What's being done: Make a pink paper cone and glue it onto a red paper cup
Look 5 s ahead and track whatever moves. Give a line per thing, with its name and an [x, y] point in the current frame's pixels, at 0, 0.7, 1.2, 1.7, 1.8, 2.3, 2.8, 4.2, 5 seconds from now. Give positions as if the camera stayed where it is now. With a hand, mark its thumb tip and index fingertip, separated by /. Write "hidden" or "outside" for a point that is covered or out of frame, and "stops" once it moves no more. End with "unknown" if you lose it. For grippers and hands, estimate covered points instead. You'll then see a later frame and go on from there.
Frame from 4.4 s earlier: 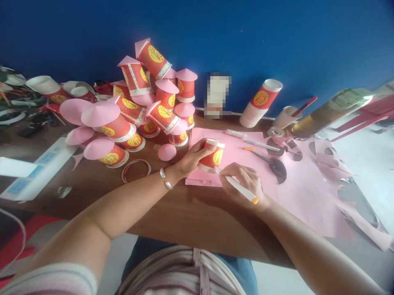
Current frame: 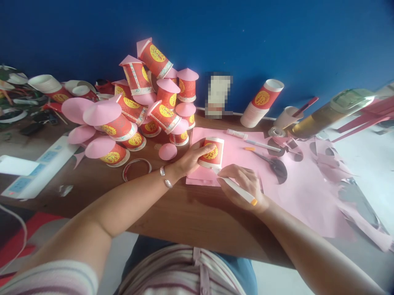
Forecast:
right hand: [221, 177]/[220, 179] [220, 177]/[220, 180] [224, 174]/[223, 176] [223, 174]/[222, 176] [224, 174]/[222, 175] [226, 172]/[224, 176] [224, 174]/[223, 177] [228, 170]/[227, 175] [225, 173]/[225, 177]

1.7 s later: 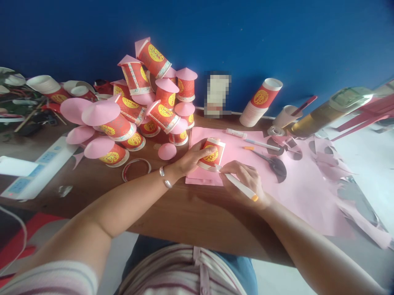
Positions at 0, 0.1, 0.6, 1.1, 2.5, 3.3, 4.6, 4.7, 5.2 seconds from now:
left hand: [217, 148]/[219, 146] [217, 148]/[218, 146] [216, 147]/[218, 145] [216, 147]/[218, 144] [216, 148]/[218, 147] [216, 148]/[218, 144] [209, 139]/[216, 137] [210, 139]/[217, 141] [217, 145]/[219, 147]

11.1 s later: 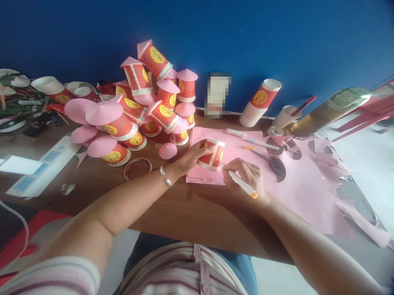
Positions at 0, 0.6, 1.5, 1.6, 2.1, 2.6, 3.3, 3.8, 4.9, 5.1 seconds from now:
white pen with orange end: [243, 184] [240, 186] [241, 186] [239, 186] [238, 192] [238, 186] stops
left hand: [216, 146]/[218, 149] [217, 146]/[220, 148] [211, 139]/[218, 138] [211, 140]/[219, 139] [215, 146]/[219, 141] [215, 145]/[220, 142] stops
right hand: [228, 169]/[226, 174] [226, 171]/[224, 176] [224, 171]/[222, 171] [222, 172]/[220, 172] [218, 177]/[216, 178] [218, 176]/[218, 176] [223, 172]/[223, 175] stops

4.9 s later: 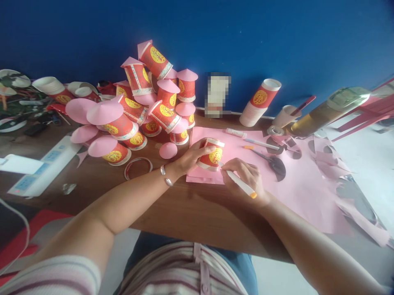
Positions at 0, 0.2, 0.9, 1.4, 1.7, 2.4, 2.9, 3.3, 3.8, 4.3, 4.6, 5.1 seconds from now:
white pen with orange end: [241, 184] [241, 184] [240, 186] [239, 186] [240, 184] [241, 183] [240, 185] [240, 187] [240, 187] [238, 191] [237, 190] [237, 188]
left hand: [216, 147]/[222, 144] [216, 146]/[221, 144] [217, 146]/[221, 143] [219, 149]/[223, 147] [219, 149]/[222, 147] [216, 146]/[221, 145] [217, 146]/[221, 144] [217, 147]/[221, 144] [211, 139]/[219, 139] [215, 144]/[221, 147] [217, 146]/[222, 149] [218, 148]/[220, 149]
right hand: [224, 170]/[223, 173] [225, 170]/[224, 174] [223, 172]/[222, 176] [222, 172]/[220, 174] [224, 170]/[223, 172] [226, 169]/[225, 173] [225, 170]/[225, 176] [223, 172]/[223, 177] [223, 172]/[220, 172] [220, 176]/[217, 176] stops

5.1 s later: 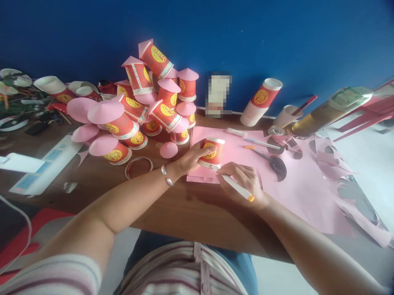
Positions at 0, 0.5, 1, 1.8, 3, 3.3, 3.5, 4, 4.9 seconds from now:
white pen with orange end: [238, 188] [241, 185] [242, 185] [242, 184] [241, 183] [243, 181] [243, 182] [242, 183] [241, 185]
right hand: [221, 174]/[219, 177] [223, 172]/[222, 174] [224, 171]/[223, 173] [225, 169]/[224, 173] [224, 169]/[223, 171] [228, 166]/[225, 170] [229, 166]/[226, 171] [228, 168]/[225, 172] [226, 170]/[224, 174]

